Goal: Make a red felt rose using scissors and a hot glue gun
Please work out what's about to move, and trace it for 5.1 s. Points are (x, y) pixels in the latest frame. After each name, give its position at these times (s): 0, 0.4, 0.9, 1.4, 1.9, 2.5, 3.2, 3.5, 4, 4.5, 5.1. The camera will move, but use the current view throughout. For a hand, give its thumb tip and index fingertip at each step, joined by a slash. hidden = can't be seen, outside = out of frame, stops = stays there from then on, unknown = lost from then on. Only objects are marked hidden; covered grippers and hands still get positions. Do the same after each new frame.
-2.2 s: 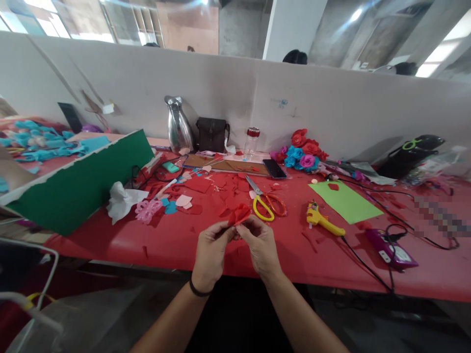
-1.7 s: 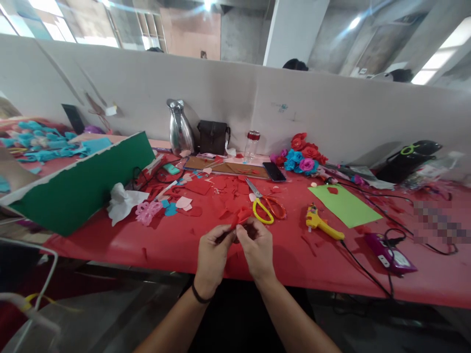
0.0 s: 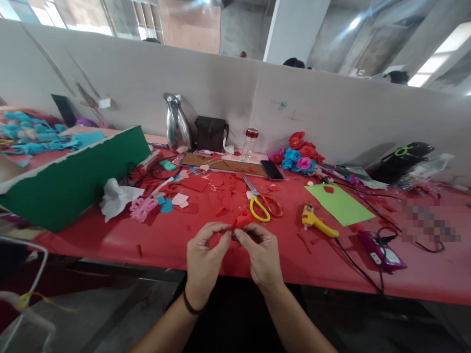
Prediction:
red felt rose bud: (241, 222) (243, 222) (247, 220) (246, 225) (238, 225) (229, 216) (234, 217) (239, 238) (237, 238) (230, 221) (229, 215)
left hand: (230, 233)/(232, 229) (231, 238)/(239, 232) (232, 246)/(247, 230) (239, 236)/(239, 233) (237, 237)/(241, 232) (233, 227)/(233, 231) (237, 229)/(239, 234) (239, 238)/(243, 238) (239, 239)/(239, 238) (235, 233)/(236, 234) (234, 231)/(231, 226)
right hand: (236, 232)/(236, 231) (238, 231)/(240, 231) (241, 231)/(240, 227) (242, 235)/(238, 230) (241, 240)/(237, 232) (232, 244)/(228, 240) (234, 240)/(228, 238) (236, 241)/(229, 243) (235, 241)/(228, 243) (234, 239)/(229, 240) (231, 239)/(228, 243)

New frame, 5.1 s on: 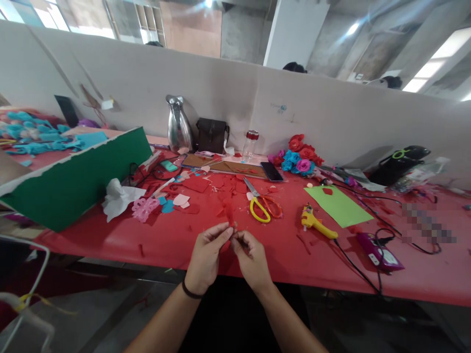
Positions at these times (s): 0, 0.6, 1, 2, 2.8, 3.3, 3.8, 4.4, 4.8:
red felt rose bud: (230, 216) (200, 198) (195, 195) (184, 194) (215, 198) (216, 194) (215, 194) (223, 195) (223, 195)
red felt petal: hidden hidden (222, 202) hidden (240, 202) hidden hidden hidden hidden
scissors with yellow and red handles: (260, 203) (260, 203) (260, 203) (260, 203) (260, 203) (258, 201) (262, 215) (268, 243) (269, 243)
left hand: (235, 231)/(232, 226) (202, 206)/(199, 206) (195, 205)/(196, 206) (188, 199)/(187, 199) (230, 207)/(227, 208) (235, 204)/(226, 204) (231, 207)/(223, 205) (238, 212)/(229, 210) (238, 212)/(230, 210)
right hand: (232, 239)/(229, 243) (238, 219)/(234, 215) (229, 202)/(226, 202) unknown

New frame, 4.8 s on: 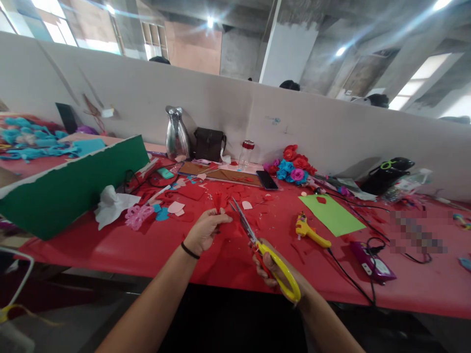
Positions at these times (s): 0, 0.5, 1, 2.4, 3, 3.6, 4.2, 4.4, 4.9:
red felt rose bud: (218, 203) (216, 204) (207, 202) (182, 218) (184, 218) (209, 209) (219, 209) (217, 209) (220, 215)
red felt petal: hidden hidden hidden (197, 229) (213, 217) (229, 232) hidden hidden hidden
scissors with yellow and red handles: (263, 252) (263, 252) (258, 225) (250, 203) stops
yellow hot glue gun: (309, 230) (309, 230) (309, 230) (309, 230) (309, 230) (309, 230) (305, 227) (306, 226) (255, 228)
left hand: (233, 221)/(225, 218) (231, 221)/(223, 219) (225, 214)/(214, 216) (190, 207)/(178, 215) (206, 219)/(204, 219) (231, 226)/(226, 225) (226, 225)/(219, 223) (221, 226)/(217, 223) (219, 228)/(219, 229)
right hand: (261, 255)/(251, 247) (260, 251)/(254, 251) (251, 226)/(254, 224) (188, 236)/(187, 233) (208, 226)/(204, 208) (231, 231)/(233, 222) (309, 236)/(310, 226) (307, 232)/(309, 227) (251, 236)/(257, 247)

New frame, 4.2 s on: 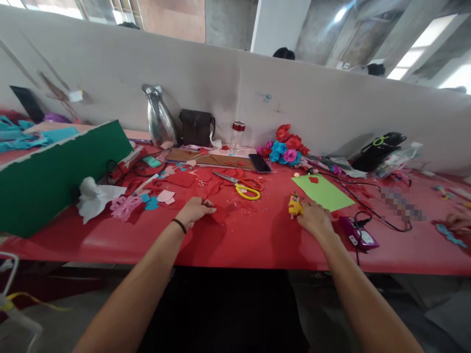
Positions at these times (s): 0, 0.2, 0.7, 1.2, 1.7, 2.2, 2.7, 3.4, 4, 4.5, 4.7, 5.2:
red felt rose bud: (209, 194) (208, 195) (211, 200) (210, 206) (211, 206) (211, 206) (212, 206) (211, 206) (211, 206) (210, 206) (210, 204) (213, 192)
yellow hot glue gun: (297, 207) (298, 205) (246, 210) (235, 212) (235, 212) (235, 210) (237, 207) (238, 207) (237, 212) (238, 215) (249, 212) (281, 208)
left hand: (218, 210)/(211, 208) (213, 211)/(209, 208) (211, 213)/(211, 214) (212, 217)/(215, 215) (213, 218)/(216, 215) (213, 218)/(216, 214) (213, 219)/(215, 215) (213, 219)/(215, 214) (212, 218)/(215, 215) (212, 219)/(215, 215) (212, 218)/(212, 217) (216, 212)/(215, 196)
right hand: (300, 214)/(302, 206) (298, 211)/(300, 206) (242, 218)/(249, 228) (231, 220)/(240, 229) (230, 219)/(235, 227) (230, 216)/(238, 226) (232, 212)/(232, 214) (231, 213)/(232, 213) (231, 220)/(229, 219) (231, 221)/(229, 221) (244, 218)/(243, 219) (275, 210)/(270, 198)

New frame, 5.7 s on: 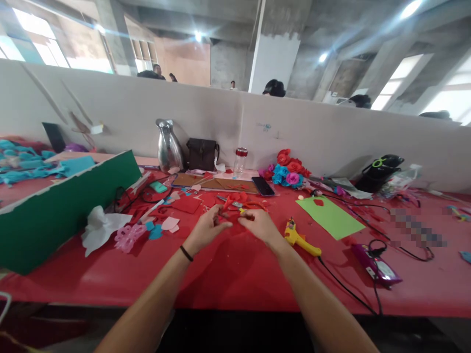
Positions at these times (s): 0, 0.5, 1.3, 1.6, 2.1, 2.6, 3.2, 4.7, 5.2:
red felt rose bud: (227, 205) (237, 192) (240, 198) (242, 196) stops
red felt petal: (235, 215) (250, 197) (247, 194) (247, 193) (247, 193) (245, 194) (244, 193) hidden hidden
left hand: (231, 223)/(228, 214) (239, 199)/(237, 206) (241, 206)/(241, 208) (242, 206)/(242, 210) (243, 207)/(242, 210) (242, 207)/(243, 209) (241, 208)/(242, 208) (241, 207)/(241, 205) (239, 204)/(238, 203)
right hand: (240, 219)/(239, 221) (252, 195)/(250, 198) (249, 195)/(248, 199) (248, 196)/(246, 200) (247, 198)/(245, 199) (247, 202)/(245, 197) (240, 204)/(239, 200) stops

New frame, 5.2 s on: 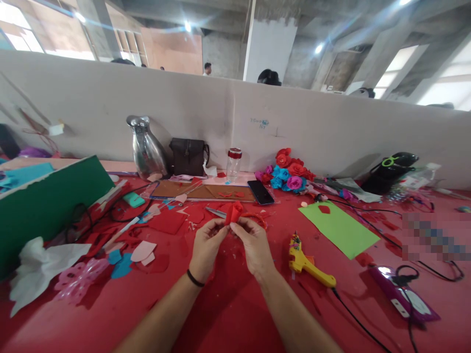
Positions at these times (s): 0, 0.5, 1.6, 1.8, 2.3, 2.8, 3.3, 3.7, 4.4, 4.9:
red felt rose bud: (234, 212) (233, 212) (234, 212) (234, 212) (227, 212) (225, 213) (230, 224) (224, 213) (218, 210) (220, 210)
left hand: (231, 227)/(230, 224) (230, 227)/(227, 224) (229, 224)/(226, 223) (233, 226)/(231, 223) (230, 224)/(229, 223) (230, 225)/(229, 227) (227, 227)/(229, 227) (225, 223)/(223, 229) (223, 219)/(221, 223) (222, 220)/(223, 223)
right hand: (232, 224)/(232, 220) (232, 224)/(230, 219) (232, 227)/(226, 223) (234, 227)/(227, 223) (232, 233)/(226, 217) (228, 231)/(221, 233) (228, 233)/(221, 231) (248, 209)/(244, 208) (251, 193)/(264, 185) (250, 194)/(263, 186)

